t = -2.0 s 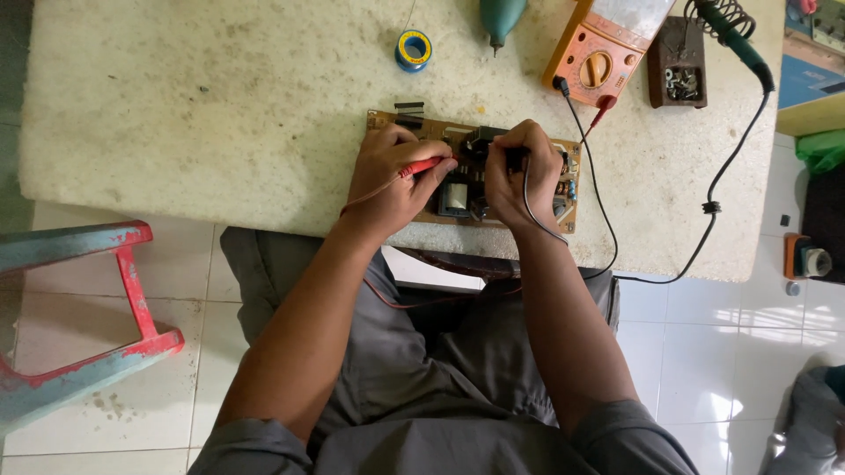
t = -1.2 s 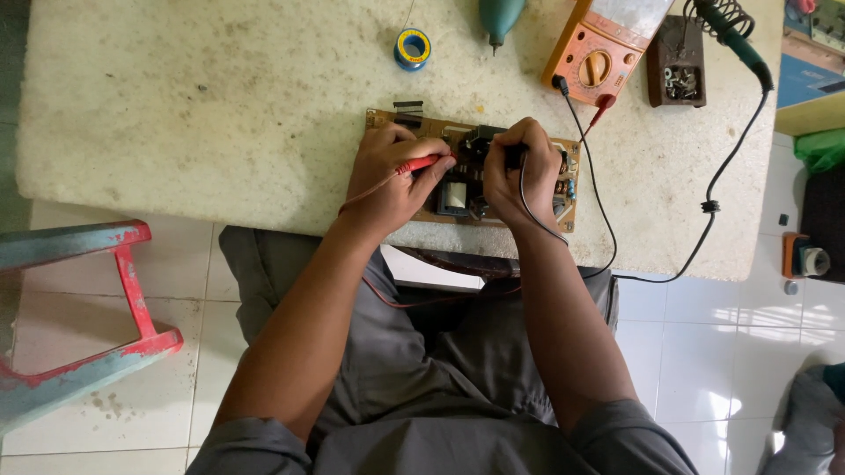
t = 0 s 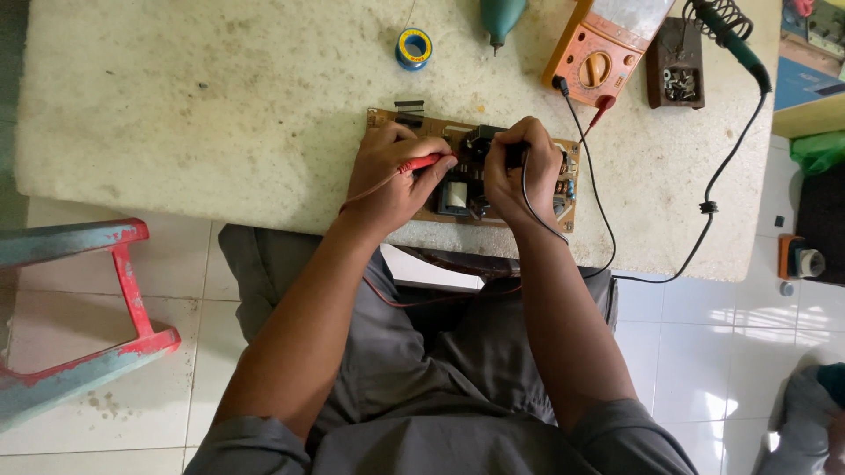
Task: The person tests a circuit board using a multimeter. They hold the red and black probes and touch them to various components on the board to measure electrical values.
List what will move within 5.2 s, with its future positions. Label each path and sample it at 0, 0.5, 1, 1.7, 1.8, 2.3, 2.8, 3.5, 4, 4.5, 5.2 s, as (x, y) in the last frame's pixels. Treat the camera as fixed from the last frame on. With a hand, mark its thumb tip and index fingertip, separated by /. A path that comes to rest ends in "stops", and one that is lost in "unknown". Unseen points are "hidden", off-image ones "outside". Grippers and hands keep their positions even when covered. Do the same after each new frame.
black multimeter probe: (514, 152) (510, 151) (508, 143) (525, 148) (524, 149) (530, 151) stops
right hand: (502, 137)/(504, 142) (499, 137)/(499, 140) (489, 137)/(491, 137) (513, 140)/(517, 142) (509, 142)/(513, 142) (516, 139)/(522, 141) (526, 131)/(531, 135) (523, 132)/(528, 136) (522, 133)/(525, 138) (523, 133)/(527, 141) (509, 131)/(520, 140)

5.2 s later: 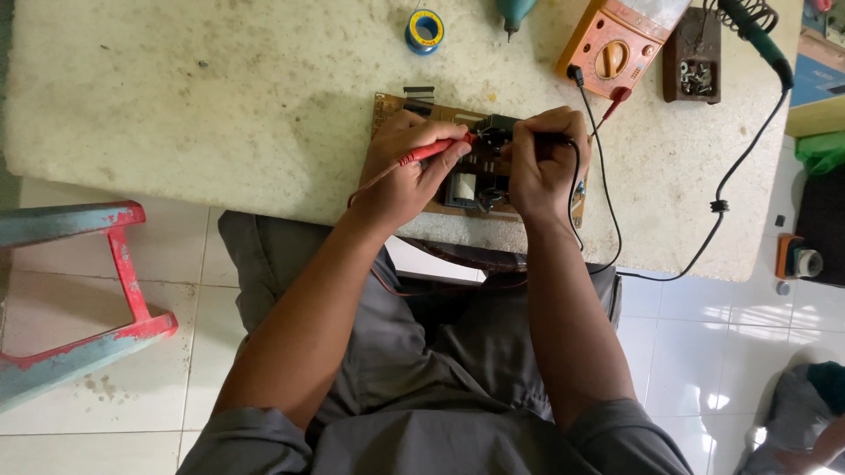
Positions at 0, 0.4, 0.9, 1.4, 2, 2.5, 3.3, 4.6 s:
red multimeter probe: (434, 148) (433, 147) (443, 147) (454, 129) (456, 128) (459, 132) (458, 134) (438, 108)
left hand: (463, 144)/(466, 133) (459, 142)/(464, 132) (470, 140)/(470, 135) (484, 129)/(481, 120) (483, 129)/(468, 122) (484, 131)/(471, 129) (485, 130)/(471, 131) (469, 111)/(456, 103)
right hand: (522, 122)/(533, 131) (524, 122)/(533, 129) (523, 120)/(531, 126) (519, 120)/(528, 123) (545, 130)/(555, 133) (542, 135)/(549, 137) (536, 133)/(540, 130) (524, 134)/(528, 137)

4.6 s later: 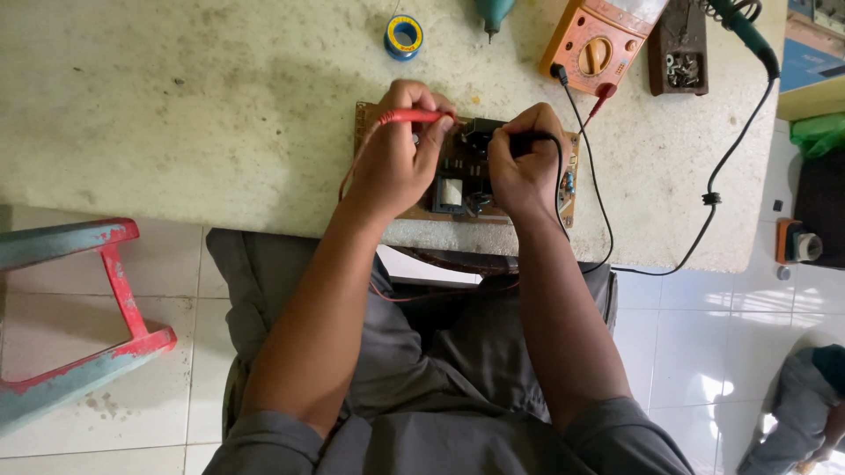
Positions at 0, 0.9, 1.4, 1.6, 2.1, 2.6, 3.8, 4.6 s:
red multimeter probe: (416, 116) (431, 111) (432, 112) (434, 115) (435, 113) (433, 112) (431, 113) (456, 140)
black multimeter probe: (522, 140) (520, 143) (521, 142) (520, 142) (559, 130) (589, 154) (569, 160) (567, 159)
left hand: (448, 118)/(434, 111) (456, 117)/(445, 110) (459, 120)/(449, 112) (462, 123)/(450, 114) (460, 120)/(449, 117) (456, 117)/(444, 113) (456, 118)/(445, 115) (488, 136)/(482, 139)
right hand: (508, 136)/(512, 140) (506, 134)/(512, 134) (504, 135)/(509, 134) (505, 134)/(511, 134) (534, 122)/(548, 125) (565, 148)/(576, 153) (546, 152)/(550, 152) (545, 151)/(550, 152)

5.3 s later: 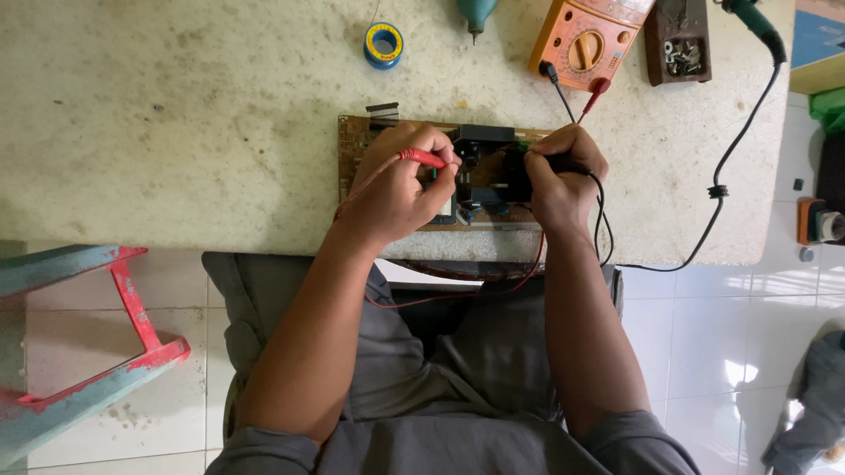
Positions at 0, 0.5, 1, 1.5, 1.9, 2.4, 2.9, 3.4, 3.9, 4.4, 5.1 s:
red multimeter probe: (426, 158) (431, 162) (433, 166) (434, 167) (433, 167) (433, 168) (438, 168) (434, 173) stops
left hand: (456, 163)/(447, 162) (458, 162)/(451, 166) (462, 161)/(453, 170) (460, 162)/(452, 171) (460, 162)/(455, 171) (460, 162)/(453, 171) (458, 163)/(453, 171) (460, 166)/(454, 177) stops
right hand: (536, 155)/(542, 156) (536, 156)/(543, 157) (537, 156)/(542, 157) (519, 162)/(527, 164) (516, 164)/(524, 166) (515, 163)/(526, 167) (516, 163)/(524, 165) (516, 164)/(525, 166) (516, 164)/(524, 166) (517, 162)/(527, 166) (535, 161)/(544, 166)

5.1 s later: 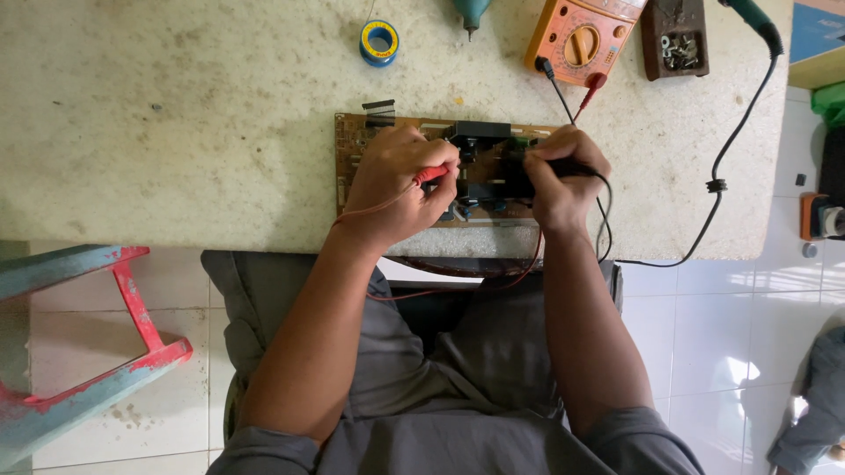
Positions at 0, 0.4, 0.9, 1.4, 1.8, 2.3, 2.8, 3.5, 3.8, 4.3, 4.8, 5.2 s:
red multimeter probe: (432, 173) (432, 171) (431, 168) (427, 165) (427, 163) (427, 163) (428, 163) (474, 248) (471, 256) (478, 262) (480, 263) (474, 260)
black multimeter probe: (565, 166) (586, 169) (614, 166) (597, 236) (570, 237) (570, 237) (568, 237) (568, 239) (568, 238) (569, 238) (557, 238) (550, 234)
left hand: (453, 164)/(452, 175) (455, 164)/(454, 172) (454, 162)/(453, 171) (457, 159)/(454, 170) (457, 160)/(453, 168) (457, 161)/(452, 169) (457, 162)/(453, 170) (505, 240)/(512, 240) stops
right hand: (532, 158)/(541, 162) (551, 160)/(565, 168) (609, 169)/(627, 169) (582, 237)/(604, 246) (564, 231)/(571, 239) (566, 231)/(571, 242) (563, 231)/(567, 242) (566, 231)/(568, 243) (563, 232)/(567, 240) (565, 235)/(569, 243) (547, 235)/(555, 238) (543, 232)/(549, 235)

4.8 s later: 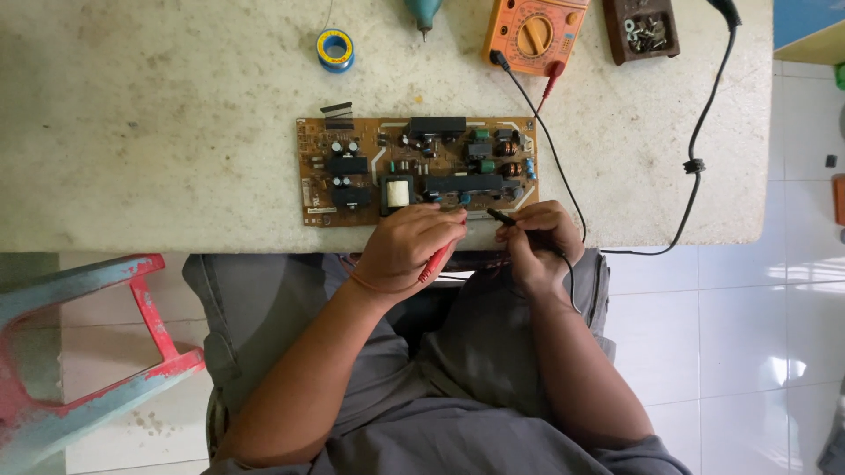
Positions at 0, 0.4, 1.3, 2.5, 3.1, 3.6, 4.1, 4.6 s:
red multimeter probe: (438, 256) (428, 252) (387, 244) (397, 242) (398, 241) (398, 241) (391, 244) (401, 252)
left hand: (463, 233)/(467, 232) (457, 230)/(465, 228) (415, 227)/(416, 233) (422, 229)/(423, 230) stops

